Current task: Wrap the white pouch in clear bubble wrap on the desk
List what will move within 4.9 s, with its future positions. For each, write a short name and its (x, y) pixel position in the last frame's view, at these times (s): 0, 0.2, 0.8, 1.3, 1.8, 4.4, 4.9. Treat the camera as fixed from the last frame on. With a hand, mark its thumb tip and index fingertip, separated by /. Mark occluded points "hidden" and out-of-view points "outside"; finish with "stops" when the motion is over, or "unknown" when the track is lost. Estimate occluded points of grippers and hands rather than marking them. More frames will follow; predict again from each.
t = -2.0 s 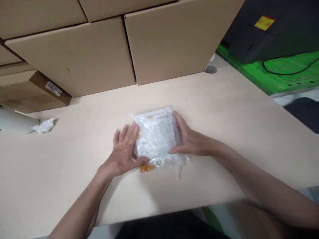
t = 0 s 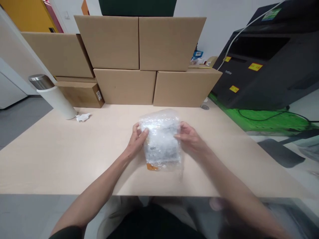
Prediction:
white pouch with yellow print: (161, 142) (157, 141) (161, 155) (169, 153) (139, 138) (126, 133) (125, 132)
clear bubble wrap sheet: (161, 141) (157, 137) (162, 148) (171, 148) (158, 131) (160, 132) (157, 130)
left hand: (147, 129)/(144, 123) (143, 127)/(139, 117) (150, 133)/(147, 119) (170, 155)/(161, 128) (137, 135)/(131, 115) (110, 136)/(109, 138) (111, 135)/(111, 139)
right hand: (176, 136)/(178, 129) (171, 128)/(170, 121) unknown

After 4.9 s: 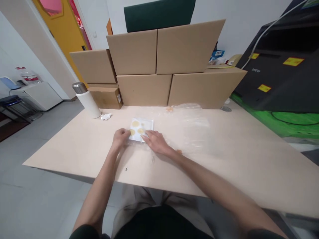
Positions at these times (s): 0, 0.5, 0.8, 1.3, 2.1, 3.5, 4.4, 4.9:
white pouch with yellow print: (141, 130) (165, 126) (166, 132) (165, 131) (191, 131) (172, 134) (171, 137) (171, 137)
clear bubble wrap sheet: (172, 129) (176, 122) (179, 125) (186, 125) (195, 125) (174, 139) stops
right hand: (143, 136)/(144, 136) (168, 133)/(167, 133) (179, 131)/(176, 127) unknown

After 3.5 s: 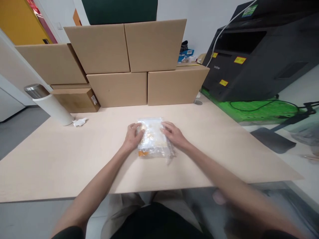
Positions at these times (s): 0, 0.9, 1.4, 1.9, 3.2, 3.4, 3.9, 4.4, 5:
white pouch with yellow print: (153, 133) (152, 136) (152, 136) (151, 134) (143, 141) (148, 143) (151, 137) (134, 135) (140, 136)
clear bubble wrap sheet: (155, 138) (154, 139) (154, 139) (153, 137) (143, 139) (148, 140) (152, 134) (151, 132) (153, 131)
left hand: (144, 131)/(141, 125) (144, 152)/(142, 128) (142, 152)/(141, 128) (141, 141)/(134, 123) (130, 127)/(128, 117) (135, 128)/(125, 118) (149, 158)/(156, 136) (129, 143)/(127, 132) (108, 141)/(104, 137)
right hand: (160, 130)/(159, 123) (162, 150)/(162, 127) unknown

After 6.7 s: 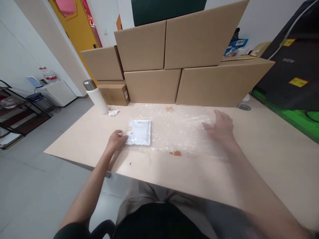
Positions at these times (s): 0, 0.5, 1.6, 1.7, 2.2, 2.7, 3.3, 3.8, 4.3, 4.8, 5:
white pouch with yellow print: (139, 132) (139, 129) (165, 128) (178, 131) (191, 127) (195, 140) (179, 134) (177, 135) (177, 138) (178, 135) (177, 134)
clear bubble wrap sheet: (172, 130) (169, 127) (184, 125) (189, 124) (193, 122) (199, 135) (182, 139) (180, 138) (179, 139) (180, 137) (180, 136)
left hand: (128, 136)/(124, 135) (134, 129)/(130, 131) (160, 122)/(157, 119) (174, 124)/(174, 118) (204, 140)/(203, 131) (188, 122)/(185, 113) (171, 123)/(160, 116) (171, 143)/(165, 120) (168, 148)/(167, 122) (168, 146)/(164, 120) (167, 141)/(162, 120)
right hand: (202, 120)/(208, 109) (143, 131)/(141, 136) (173, 124)/(170, 131) (180, 123)/(176, 130) (212, 121)/(211, 124) (203, 127)/(202, 126) (188, 121)/(191, 122) (185, 144)/(188, 124) (188, 150)/(190, 128) stops

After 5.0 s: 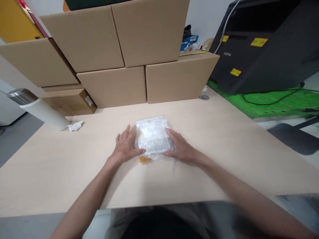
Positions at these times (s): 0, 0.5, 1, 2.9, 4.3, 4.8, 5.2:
white pouch with yellow print: (154, 137) (155, 134) (154, 134) (140, 130) hidden (122, 141) (122, 141)
clear bubble wrap sheet: (156, 140) (156, 138) (155, 138) (158, 131) hidden (155, 130) (156, 129)
left hand: (143, 150)/(135, 126) (142, 146)/(133, 127) (142, 144)/(135, 126) (132, 138)/(118, 120) unknown
right hand: (164, 154)/(164, 128) (166, 156)/(166, 130) (170, 150)/(168, 126) (168, 130)/(166, 123) unknown

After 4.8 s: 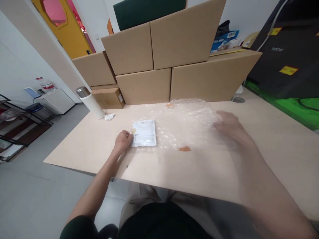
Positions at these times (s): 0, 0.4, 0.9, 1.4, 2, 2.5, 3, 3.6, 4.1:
white pouch with yellow print: (144, 133) (143, 133) (167, 125) (166, 131) (188, 130) (197, 125) (199, 141) (176, 132) (179, 133)
clear bubble wrap sheet: (175, 126) (176, 126) (179, 123) (184, 124) (194, 123) (200, 120) (201, 139) (179, 136) (181, 136)
left hand: (131, 134)/(129, 136) (131, 134)/(129, 138) (164, 122)/(165, 130) (165, 134)/(163, 128) (191, 127)/(191, 120) (214, 140)/(212, 129) (190, 128)/(186, 114) (167, 125)/(156, 118) (174, 143)/(164, 120)
right hand: (215, 120)/(214, 113) (146, 140)/(145, 138) (166, 124)/(159, 131) (170, 132)/(170, 136) (192, 129)/(190, 132) (220, 118)/(218, 122) (204, 125)/(204, 126) (183, 120)/(188, 121) (184, 134)/(191, 117)

